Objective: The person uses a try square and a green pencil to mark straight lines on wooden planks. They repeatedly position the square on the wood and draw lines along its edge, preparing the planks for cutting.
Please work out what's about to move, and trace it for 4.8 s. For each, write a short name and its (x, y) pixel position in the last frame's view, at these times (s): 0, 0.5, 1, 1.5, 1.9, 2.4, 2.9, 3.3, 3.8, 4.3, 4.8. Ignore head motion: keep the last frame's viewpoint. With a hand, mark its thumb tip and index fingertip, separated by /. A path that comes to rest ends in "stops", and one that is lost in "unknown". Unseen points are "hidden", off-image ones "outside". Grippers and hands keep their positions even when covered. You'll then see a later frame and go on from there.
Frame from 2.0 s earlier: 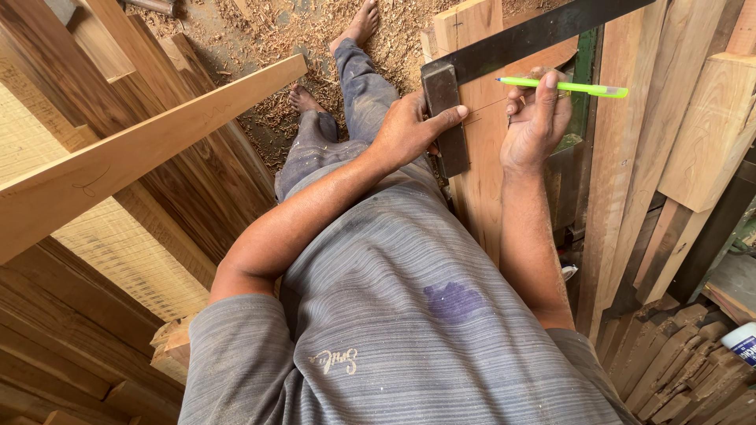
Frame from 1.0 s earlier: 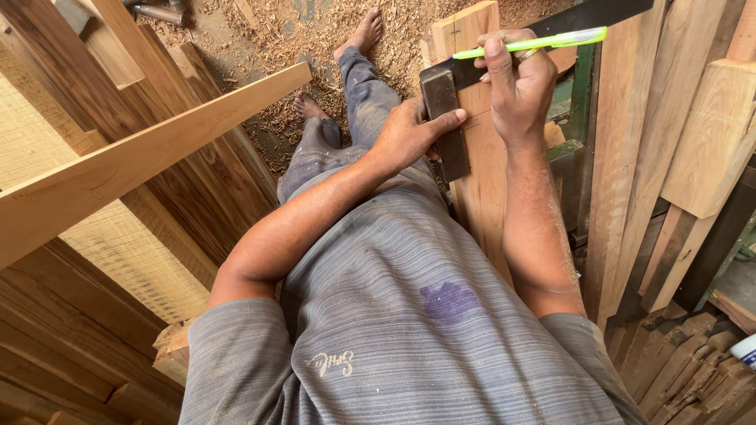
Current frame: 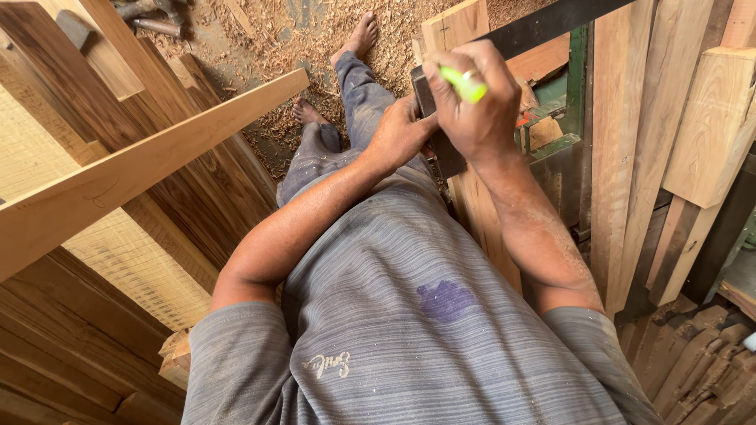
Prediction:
metal try square: (508, 41) (475, 60) (375, 38) (386, 68) (499, 123) (509, 131) (503, 122) (501, 122) (500, 116) (487, 122) (480, 127)
neon green pen: (458, 80) (600, 123) (509, 205) (522, 218) (497, 225) (525, 225) (526, 223) (529, 220) (546, 144) (545, 130) (535, 132)
reddish wooden plank with pencil lines: (478, 207) (478, 207) (489, 194) (504, 214) (488, 215) (486, 231) (481, 226) stops
left hand: (449, 110)/(444, 112) (450, 116)/(444, 117) (371, 111)/(373, 121) (374, 139)/(372, 144) (449, 181)/(445, 183) (471, 184)/(465, 184) (470, 175)/(462, 175) stops
right hand: (434, 63)/(442, 61) (581, 100)/(581, 85) (471, 219)/(515, 181) (479, 214)/(526, 191) (465, 217)/(497, 202) (527, 219)/(521, 196) (523, 212)/(520, 193) (516, 205)/(517, 193) (510, 136)/(505, 132) (504, 122)/(504, 120) (500, 132)/(498, 131)

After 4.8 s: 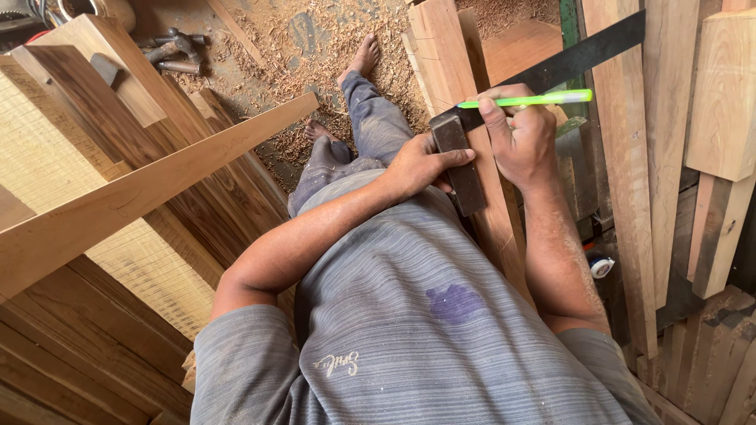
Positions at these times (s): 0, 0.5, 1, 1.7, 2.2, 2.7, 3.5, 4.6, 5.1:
metal try square: (475, 110) (497, 95) (487, 64) (486, 58) (484, 57) (485, 57) (460, 68) (451, 78) (482, 73)
neon green pen: (526, 100) (550, 118) (542, 115) (541, 115) (542, 115) (542, 115) (519, 40) (487, 70) (591, 71)
left hand: (471, 153)/(464, 159) (469, 150)/(463, 156) (461, 121)/(454, 130) (460, 113)/(450, 118) (459, 112)/(450, 121) (460, 112)/(450, 119) (458, 111)/(452, 117) (457, 114)/(450, 120) (463, 131)/(452, 127)
right hand: (490, 104)/(490, 106) (534, 113)/(526, 111) (532, 111)/(520, 108) (531, 109)/(519, 110) (530, 109)/(519, 108) (529, 109)/(517, 109) (478, 45)/(477, 48) (451, 60)/(460, 62) (551, 55)/(546, 49)

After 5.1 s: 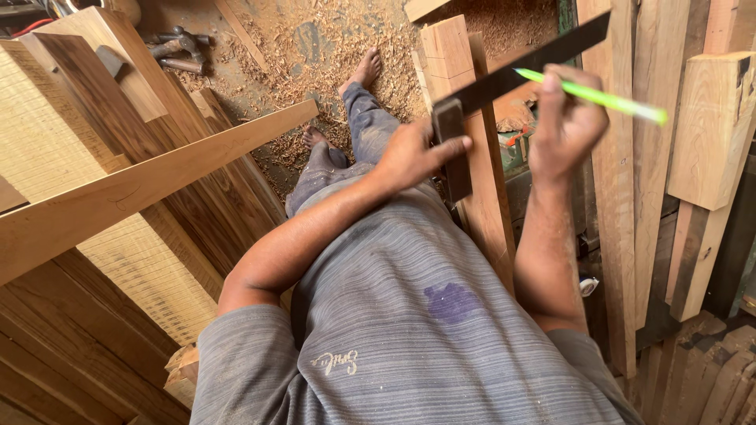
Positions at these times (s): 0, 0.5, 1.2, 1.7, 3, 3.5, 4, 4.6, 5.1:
metal try square: (487, 90) (504, 165) (563, 289) outside hidden outside (573, 385) outside (400, 422)
neon green pen: (589, 94) (552, 229) (506, 319) outside hidden outside (548, 392) outside outside
reddish wooden plank with pencil lines: (486, 213) (486, 213) (503, 285) (497, 286) (624, 191) (524, 300) outside outside outside
left hand: (467, 143)/(456, 139) (466, 208)/(453, 196) (516, 338)/(508, 301) (518, 370)/(550, 348) (665, 348)/(747, 333) outside outside outside outside
right hand: (553, 77)/(549, 71) (551, 212)/(549, 197) (475, 321)/(501, 295) (561, 417)/outside outside (594, 417)/outside (514, 390)/(538, 380) outside outside

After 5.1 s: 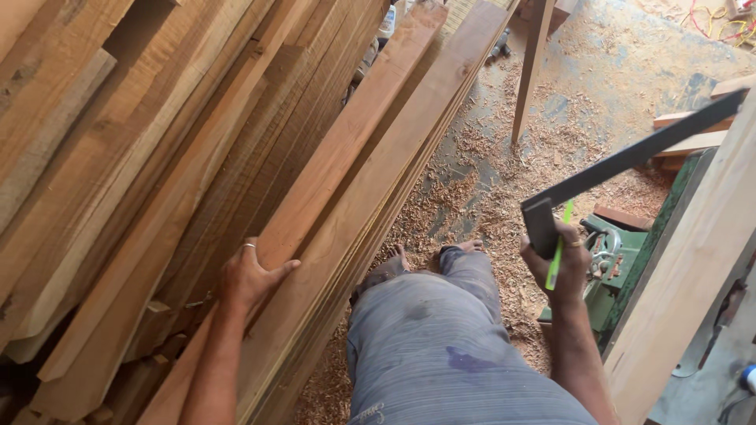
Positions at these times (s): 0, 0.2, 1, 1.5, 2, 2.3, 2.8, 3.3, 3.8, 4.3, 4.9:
metal try square: (585, 181) (552, 179) (418, 162) (401, 167) (392, 159) (416, 162) (510, 179) (574, 192) (697, 209) outside outside
neon green pen: (559, 246) (534, 244) (418, 214) (410, 209) (401, 204) (425, 215) (494, 231) (557, 249) (669, 263) (677, 244) (639, 215)
reddish wooden plank with pencil lines: (295, 213) (296, 218) (293, 219) (306, 204) (303, 217) (314, 218) (296, 233) (458, 32) stops
left hand: (297, 265)/(253, 239) (299, 265)/(257, 240) (300, 242)/(268, 220) (317, 221)/(279, 196) (339, 271)/(286, 212) (333, 270)/(297, 214) (320, 297)/(286, 242) (462, 212)/(459, 185) (637, 251)/(628, 247) (717, 143)/(704, 158) outside/(743, 136)
right hand: (526, 238)/(552, 226) (501, 240)/(521, 224) (391, 221)/(408, 203) (387, 215)/(396, 200) (375, 212)/(387, 198) (395, 214)/(411, 198) (465, 228)/(485, 221) (524, 244)/(547, 225) (639, 242)/(674, 235) (677, 228)/(682, 219) (645, 196)/(644, 199)

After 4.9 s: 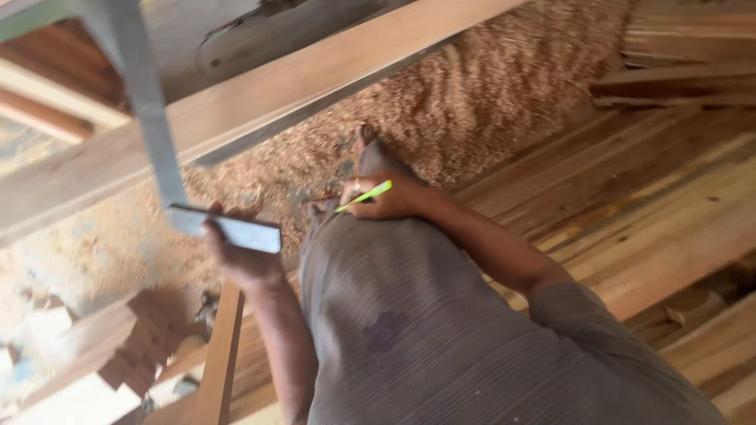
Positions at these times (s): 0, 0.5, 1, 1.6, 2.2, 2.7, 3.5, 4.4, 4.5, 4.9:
metal try square: (159, 148) (113, 299) (144, 311) (148, 322) (135, 284) (144, 261) (138, 297) (138, 282) (136, 278) (130, 281)
neon green pen: (366, 196) (343, 50) (344, 51) outside outside (323, 3) (357, 65) (361, 123) (361, 122) (337, 92)
pale wooden plank with a knot: (272, 94) (305, 83) (305, 82) (287, 38) (292, 41) (287, 46) (302, 79) (317, 75) (314, 75) (307, 88)
left hand: (205, 229)/(219, 206) (184, 334)/(190, 304) (219, 332)/(216, 303) (239, 341)/(234, 314) (221, 316)/(221, 295) (231, 305)/(233, 284) (230, 332)/(229, 307) (226, 321)/(226, 294) (225, 317)/(225, 291) (219, 317)/(217, 294)
right hand: (352, 212)/(346, 204) (329, 95)/(320, 42) (350, 87)/(320, 40) (329, 27)/outside (322, 42)/outside (316, 45)/outside (355, 85)/(339, 65) (346, 135)/(342, 123) (343, 135)/(338, 123) (335, 115)/(317, 82)

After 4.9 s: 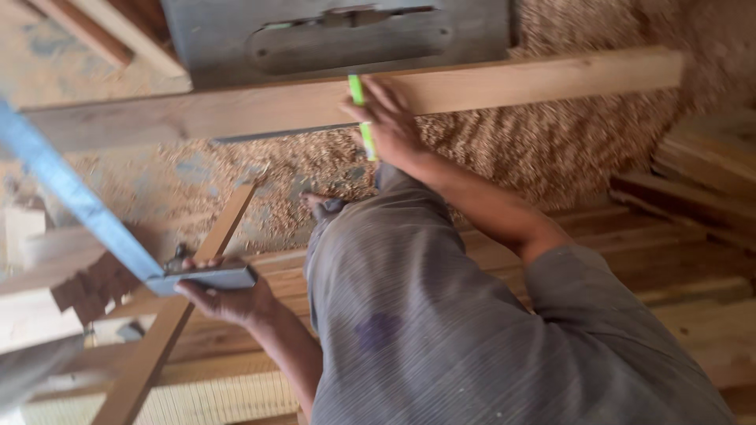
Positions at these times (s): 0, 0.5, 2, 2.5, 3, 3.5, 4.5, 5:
metal try square: (106, 230) (112, 221) (114, 265) (118, 269) (247, 245) (390, 299) (434, 271) (445, 267)
neon green pen: (363, 117) (354, 84) (361, 27) (359, 29) (350, 27) (349, 30) (354, 85) (356, 88)
pale wooden plank with a knot: (337, 104) (337, 92) (321, 58) (319, 56) (338, 55) (349, 52) (353, 85) (353, 91)
left hand: (177, 290)/(184, 267) (173, 273)/(180, 254) (189, 315)/(193, 286) (193, 320)/(199, 292) (229, 292)/(231, 280) (395, 317)/(388, 288) (434, 285)/(417, 255) (436, 282)/(429, 252)
right hand: (354, 135)/(347, 103) (357, 117)/(337, 70) (339, 59)/(346, 16) (336, 58)/(344, 15) (338, 68)/(337, 24) (337, 71)/(339, 23) (346, 113)/(347, 66) (344, 119)/(346, 66)

